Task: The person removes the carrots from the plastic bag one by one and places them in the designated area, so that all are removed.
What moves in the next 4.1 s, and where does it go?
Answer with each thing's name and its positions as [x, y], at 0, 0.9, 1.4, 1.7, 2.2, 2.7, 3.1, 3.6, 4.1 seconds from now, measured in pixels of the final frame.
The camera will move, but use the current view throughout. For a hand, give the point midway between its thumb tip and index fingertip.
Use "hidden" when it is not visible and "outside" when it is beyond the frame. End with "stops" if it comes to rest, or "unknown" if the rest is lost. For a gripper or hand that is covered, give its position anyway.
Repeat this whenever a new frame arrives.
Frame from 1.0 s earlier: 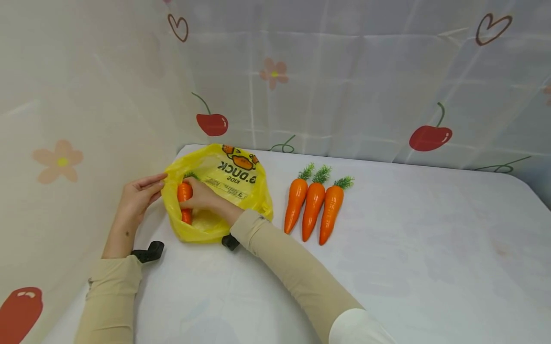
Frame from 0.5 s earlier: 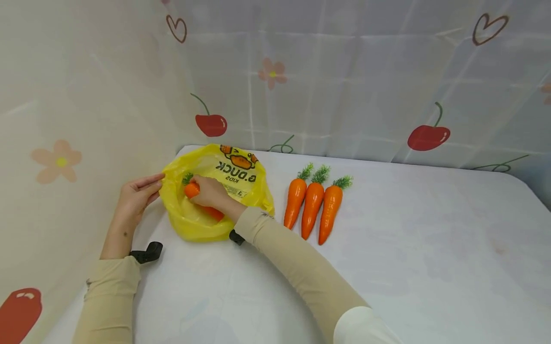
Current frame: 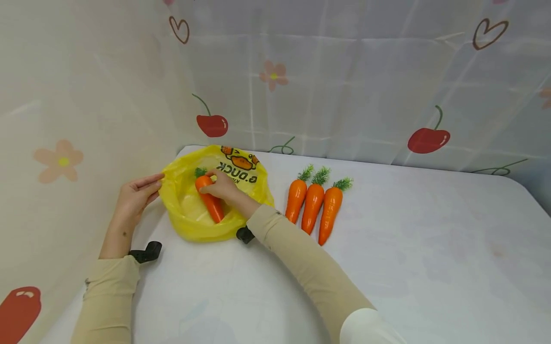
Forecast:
orange carrot with green top: [209, 196] [219, 189] [233, 177] [250, 169] [306, 177] [346, 202] [359, 214] [355, 220] [348, 218]
right hand: [204, 184] [219, 172] [235, 158] [253, 149] [312, 155] [355, 180] [368, 193] [363, 199] [359, 200]

